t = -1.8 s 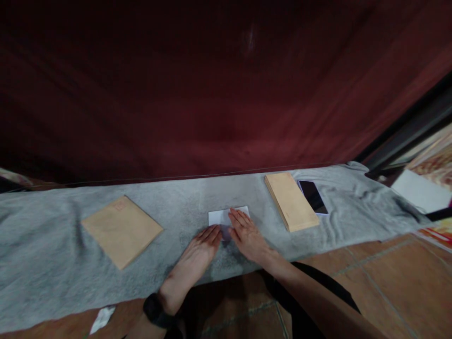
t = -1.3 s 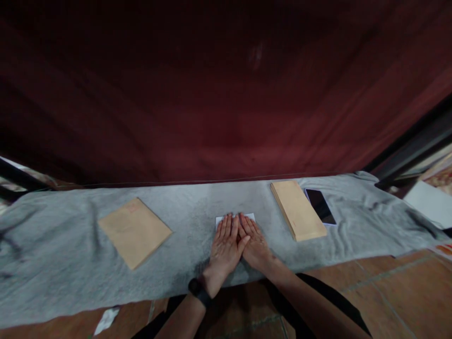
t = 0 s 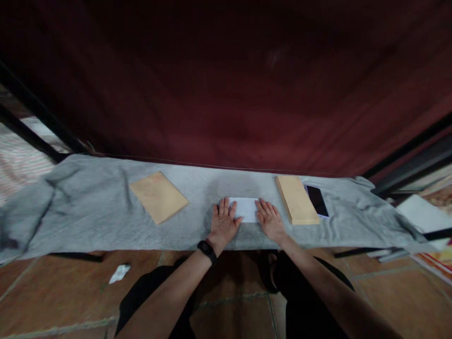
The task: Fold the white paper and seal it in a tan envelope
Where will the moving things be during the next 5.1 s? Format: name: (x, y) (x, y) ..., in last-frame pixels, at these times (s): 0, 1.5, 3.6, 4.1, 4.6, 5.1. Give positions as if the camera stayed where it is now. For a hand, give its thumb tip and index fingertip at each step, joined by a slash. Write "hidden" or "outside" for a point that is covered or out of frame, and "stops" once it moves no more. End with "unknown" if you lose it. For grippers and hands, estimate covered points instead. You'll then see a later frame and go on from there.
left hand: (241, 219)/(235, 204) (236, 218)/(232, 203) (229, 205)/(226, 199) (227, 204)/(224, 195) (235, 213)/(229, 199) (230, 214)/(224, 201)
right hand: (259, 214)/(257, 203) (249, 237)/(254, 219) (256, 200)/(253, 199) (234, 212)/(235, 200) (240, 211)/(239, 199) (248, 208)/(248, 197)

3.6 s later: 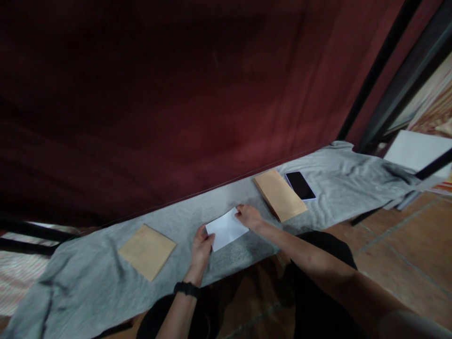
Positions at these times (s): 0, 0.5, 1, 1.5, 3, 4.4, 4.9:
folded white paper: (227, 229) (225, 227) (226, 228) (224, 228) (224, 225) (211, 240) (205, 243)
tan envelope: (148, 251) (148, 251) (148, 251) (148, 251) (148, 251) hidden (161, 245)
left hand: (215, 231)/(211, 224) (212, 231)/(208, 222) (223, 236)/(214, 224) (219, 239)/(210, 227) (232, 246)/(224, 232) unknown
right hand: (239, 214)/(237, 213) (222, 235)/(221, 221) (228, 231)/(225, 218) (235, 224)/(233, 212) (240, 230)/(228, 230) (221, 233)/(220, 233) (219, 236)/(217, 236)

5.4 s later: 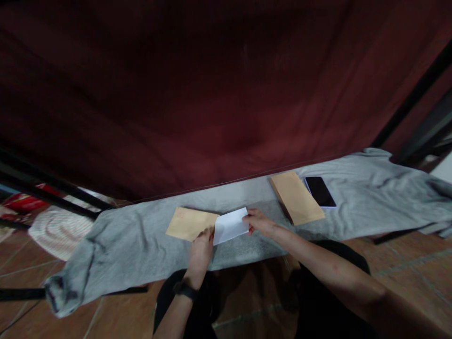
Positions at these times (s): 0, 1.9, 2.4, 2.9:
folded white paper: (231, 226) (240, 220) (242, 214) (245, 222)
tan envelope: (193, 225) (213, 228) (217, 235) (219, 231)
left hand: (210, 236)/(212, 235) (236, 227)/(237, 230) (243, 225)/(244, 228) (231, 245)/(222, 214)
right hand: (244, 222)/(241, 221) (242, 217)/(240, 218) (237, 213)/(240, 215) (241, 220)/(239, 221)

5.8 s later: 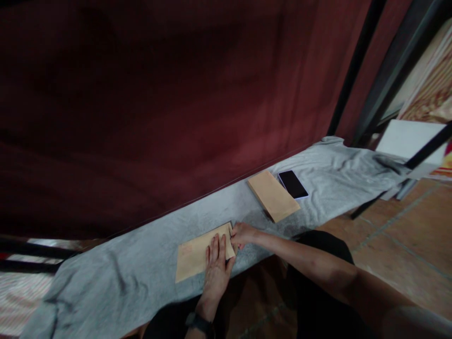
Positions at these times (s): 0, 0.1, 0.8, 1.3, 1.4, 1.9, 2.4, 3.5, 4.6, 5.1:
tan envelope: (205, 252) (204, 253) (202, 257) (210, 221) (215, 225) (218, 230) (219, 230) (221, 233) (219, 232) (216, 233)
left hand: (231, 257)/(224, 237) (231, 259)/(228, 240) (227, 270)/(232, 255) (212, 245)/(219, 234) (213, 251)/(221, 241) (220, 258)/(223, 256) (219, 256)/(223, 257) (222, 214)/(221, 203) (240, 260)/(235, 241) (240, 268)/(234, 248)
right hand: (228, 244)/(232, 246) (230, 248)/(232, 250) (235, 244)/(232, 247) (232, 227)/(229, 229) (234, 235)/(232, 237) (238, 241)/(238, 242) (229, 274)/(224, 255) (239, 265)/(232, 247) (241, 265)/(233, 249) (231, 242)/(225, 237)

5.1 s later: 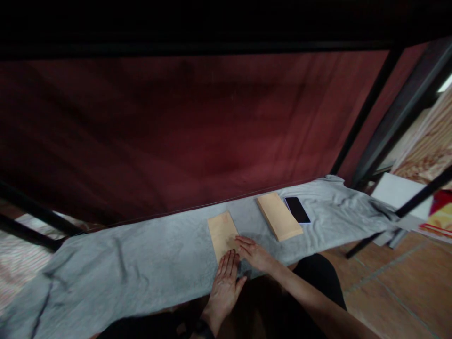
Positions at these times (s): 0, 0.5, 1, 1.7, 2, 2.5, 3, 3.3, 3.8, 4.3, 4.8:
left hand: (242, 278)/(239, 257) (241, 277)/(243, 257) (242, 277)/(242, 257) (241, 279)/(238, 260) (233, 271)/(236, 261) (229, 268)/(235, 263) (231, 269)/(233, 254) (238, 275)/(239, 254) (240, 278)/(240, 255) stops
right hand: (239, 250)/(232, 244) (224, 227)/(223, 217) (227, 233)/(227, 221) (245, 269)/(239, 255) (256, 230)/(255, 226) (242, 244)/(239, 250) (233, 230)/(229, 223) (223, 223)/(222, 214) (224, 224)/(224, 215) (225, 234)/(224, 222) (236, 265)/(229, 249)

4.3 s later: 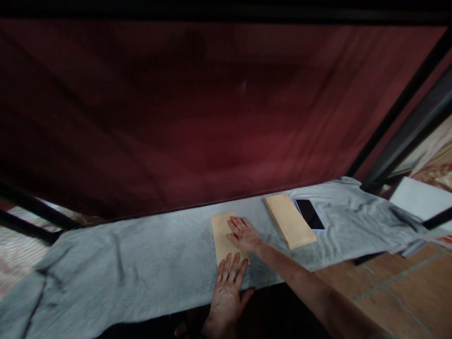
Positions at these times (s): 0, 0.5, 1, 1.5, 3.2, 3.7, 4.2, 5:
tan envelope: (229, 239) (229, 239) (229, 236) (229, 241) (228, 240) (239, 238) (235, 242) (234, 242)
left hand: (246, 288)/(248, 263) (245, 287)/(243, 261) (239, 260)/(240, 242) (236, 224)/(235, 213) unknown
right hand: (230, 236)/(229, 222) (243, 272)/(235, 254) (246, 291)/(238, 268) (246, 289)/(236, 266) (240, 272)/(241, 253) (243, 258)/(240, 265) (249, 284)/(242, 265) (248, 287)/(242, 265)

